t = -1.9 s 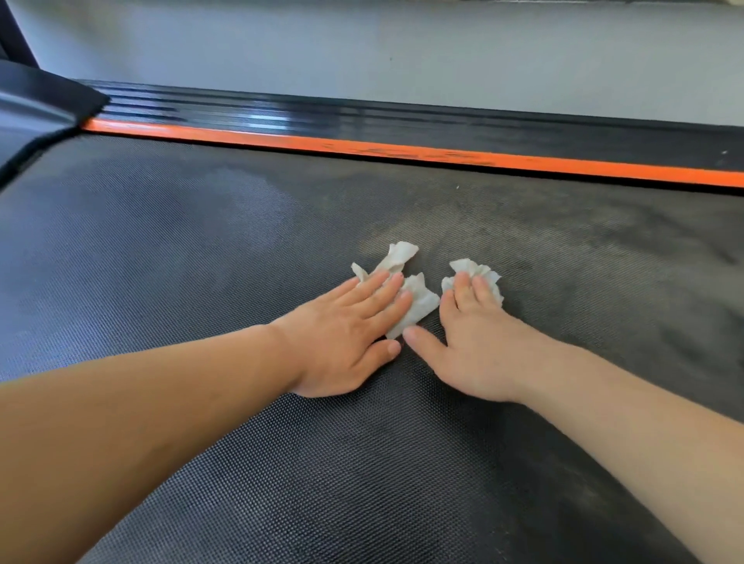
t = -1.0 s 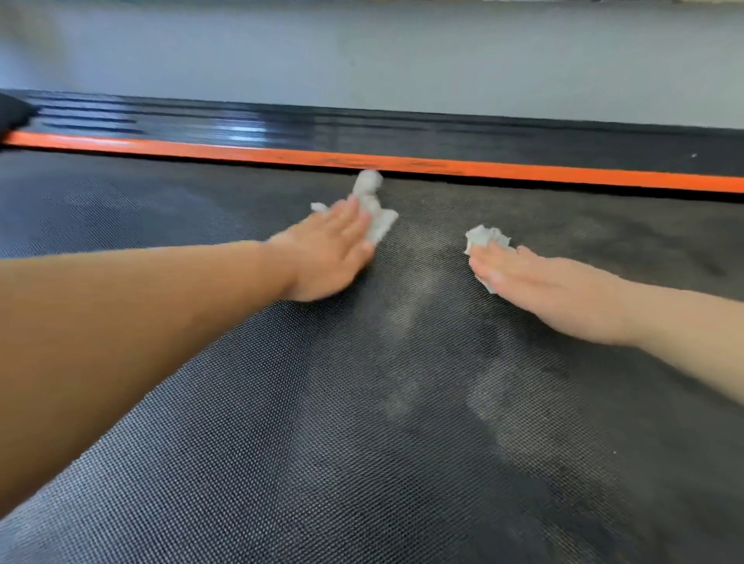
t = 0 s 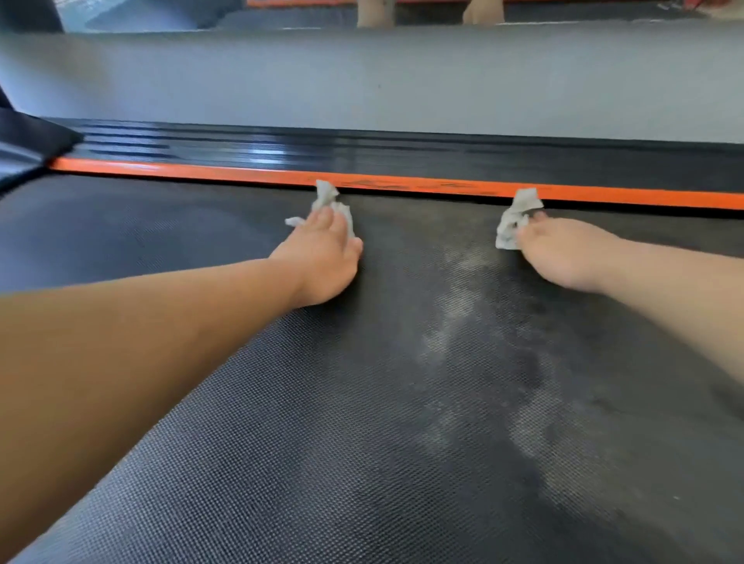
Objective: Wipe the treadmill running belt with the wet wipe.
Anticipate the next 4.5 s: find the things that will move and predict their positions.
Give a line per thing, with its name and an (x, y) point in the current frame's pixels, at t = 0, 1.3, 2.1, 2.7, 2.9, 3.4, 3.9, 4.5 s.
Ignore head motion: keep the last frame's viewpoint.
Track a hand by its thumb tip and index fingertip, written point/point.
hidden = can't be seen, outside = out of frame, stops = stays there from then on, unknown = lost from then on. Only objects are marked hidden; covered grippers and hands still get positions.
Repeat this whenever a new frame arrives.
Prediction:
crumpled white wet wipe: (327, 212) (490, 333) (457, 295) (457, 294) (458, 293) (456, 293) (577, 383) (592, 401)
crumpled white wet wipe: (517, 219) (528, 247) (525, 268) (489, 239) (569, 232) (604, 223) (595, 265) (559, 265)
left hand: (362, 241)/(345, 223) (468, 360)/(476, 307) (427, 331)/(467, 284) (431, 329)/(470, 288) (434, 329)/(472, 294) (432, 327)/(469, 294) (527, 432)/(586, 398) (550, 423)/(620, 404)
right hand: (543, 231)/(536, 235) (523, 274)/(532, 308) (529, 298)/(495, 286) (491, 270)/(461, 243) (519, 240)/(531, 233) (548, 244)/(554, 248) (614, 278)/(581, 252) (589, 278)/(559, 272)

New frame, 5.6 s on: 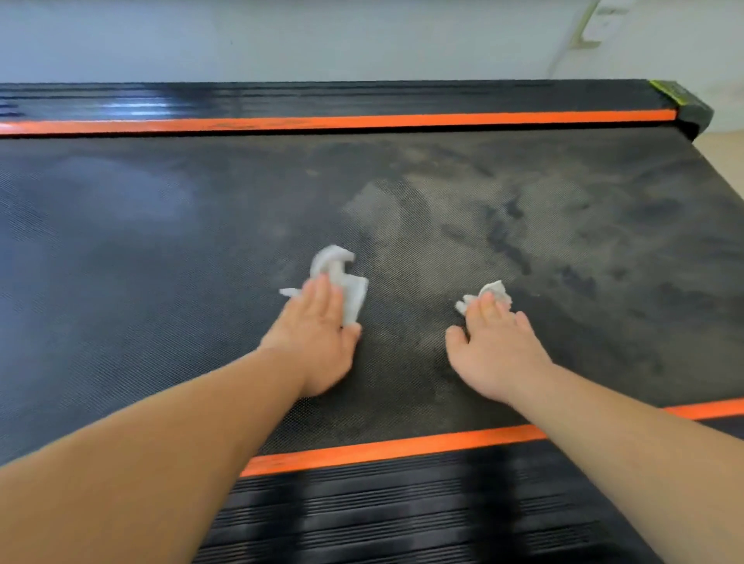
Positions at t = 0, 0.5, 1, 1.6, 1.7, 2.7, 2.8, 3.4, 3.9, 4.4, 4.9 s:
crumpled white wet wipe: (335, 283) (315, 256) (335, 244) (380, 247) (376, 218) (425, 244) (429, 249) (395, 224) (473, 340) (450, 312) (465, 295)
crumpled white wet wipe: (486, 298) (526, 287) (464, 257) (449, 202) (441, 195) (439, 195) (439, 194) (445, 223) (488, 302) (521, 335) (508, 287)
left hand: (349, 320)/(334, 278) (336, 294)/(316, 254) (362, 283)/(348, 246) (388, 284)/(381, 239) (383, 257)/(375, 215) (440, 294)/(440, 250) (420, 274)/(422, 234) (419, 272)/(404, 236) (527, 421)/(502, 357) (492, 360)/(461, 307) (503, 340)/(472, 288)
right hand: (449, 328)/(464, 304) (484, 308)/(505, 293) (432, 276)/(451, 255) (423, 222)/(437, 202) (417, 218)/(429, 198) (433, 220)/(425, 197) (436, 219)/(425, 197) (445, 239)/(433, 224) (494, 336)/(468, 313) (523, 352)/(496, 315) (509, 312)/(499, 275)

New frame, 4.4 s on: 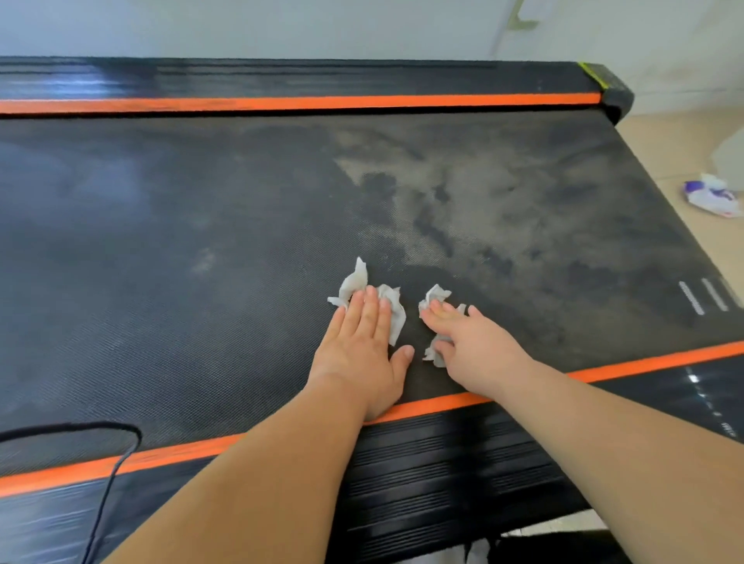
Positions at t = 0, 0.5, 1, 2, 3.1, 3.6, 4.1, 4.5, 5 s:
crumpled white wet wipe: (371, 297) (386, 279) (412, 295) (449, 343) (481, 366) (471, 373) (477, 349) (441, 315) (448, 311)
crumpled white wet wipe: (438, 315) (431, 270) (470, 300) (476, 332) (511, 347) (485, 356) (502, 331) (515, 311) (477, 288)
left hand: (408, 341)/(382, 290) (420, 321)/(394, 272) (431, 344)/(410, 294) (442, 351)/(432, 347) (466, 370)/(473, 369) (465, 360)/(468, 358) (467, 356)/(469, 353) (423, 305)/(428, 304) (433, 327)/(453, 315)
right hand: (439, 331)/(417, 297) (430, 294)/(423, 258) (469, 321)/(466, 315) (486, 336)/(474, 310) (515, 348)/(526, 341) (483, 354)/(487, 351) (513, 334)/(508, 328) (522, 314)/(526, 309) (488, 302)/(469, 282)

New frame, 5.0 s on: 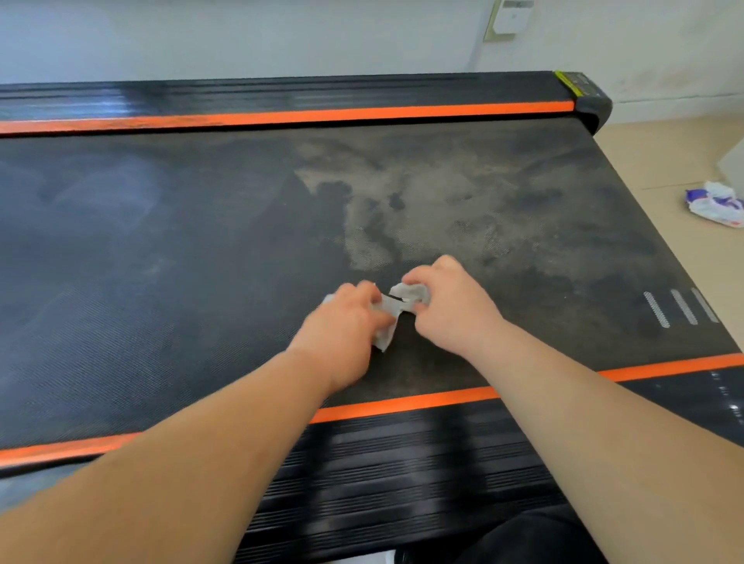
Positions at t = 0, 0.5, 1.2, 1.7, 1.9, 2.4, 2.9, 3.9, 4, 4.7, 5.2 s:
crumpled white wet wipe: (381, 316) (371, 284) (349, 212) (379, 254) (370, 248) (368, 244) (323, 167) (328, 176) (329, 177) (287, 146) (304, 142)
crumpled white wet wipe: (410, 294) (405, 278) (385, 193) (442, 185) (415, 196) (416, 185) (373, 142) (349, 168) (350, 168) (412, 132) (424, 128)
left hand: (364, 332)/(388, 321) (356, 286)/(366, 288) (326, 221)/(351, 212) (358, 273)/(392, 245) (365, 273)/(384, 242) (359, 254)/(363, 222) (325, 184)/(325, 160) (343, 196)/(334, 169) (340, 193)/(333, 168) (304, 163)/(293, 146) (325, 158)/(313, 138)
right hand: (420, 308)/(404, 288) (417, 279)/(413, 285) (388, 188)/(384, 190) (413, 205)/(422, 202) (402, 217)/(392, 213) (382, 202)/(383, 215) (347, 158)/(357, 170) (349, 192)/(339, 172) (355, 185)/(352, 169) (396, 152)/(408, 151) (425, 149)/(427, 158)

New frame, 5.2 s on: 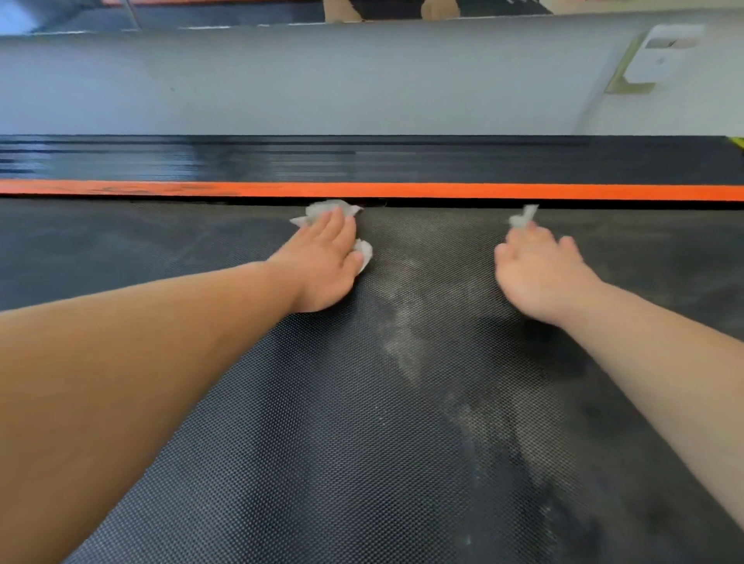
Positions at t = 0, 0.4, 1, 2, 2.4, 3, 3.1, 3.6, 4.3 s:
crumpled white wet wipe: (336, 228) (392, 255) (514, 441) outside outside outside outside outside (487, 536)
crumpled white wet wipe: (523, 220) (469, 260) (548, 331) (568, 491) outside outside outside outside (597, 519)
left hand: (363, 254)/(351, 220) (425, 303)/(410, 257) (553, 529)/(523, 426) outside/(431, 556) outside outside outside outside outside/(527, 512)
right hand: (522, 254)/(521, 261) (494, 295)/(480, 282) (599, 374)/(572, 361) outside/(557, 530) outside outside outside outside/(671, 537) outside/(521, 505)

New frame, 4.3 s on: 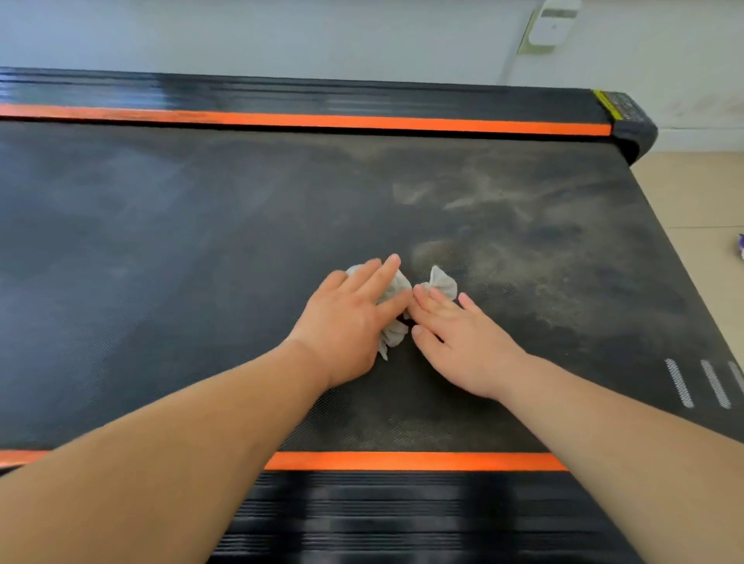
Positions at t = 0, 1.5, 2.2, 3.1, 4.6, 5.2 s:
crumpled white wet wipe: (384, 303) (384, 246) (397, 173) (348, 147) (324, 132) (429, 164)
crumpled white wet wipe: (438, 287) (469, 215) (455, 167) (442, 145) (503, 149) (502, 149)
left hand: (373, 334)/(405, 290) (385, 259)/(394, 229) (410, 195)/(413, 168) (356, 163)/(352, 142) (327, 156)/(329, 150) (420, 162)/(425, 160)
right hand: (417, 324)/(405, 292) (433, 238)/(441, 226) (426, 179)/(428, 163) (414, 158)/(420, 162) (500, 168)/(503, 172) (511, 165)/(501, 154)

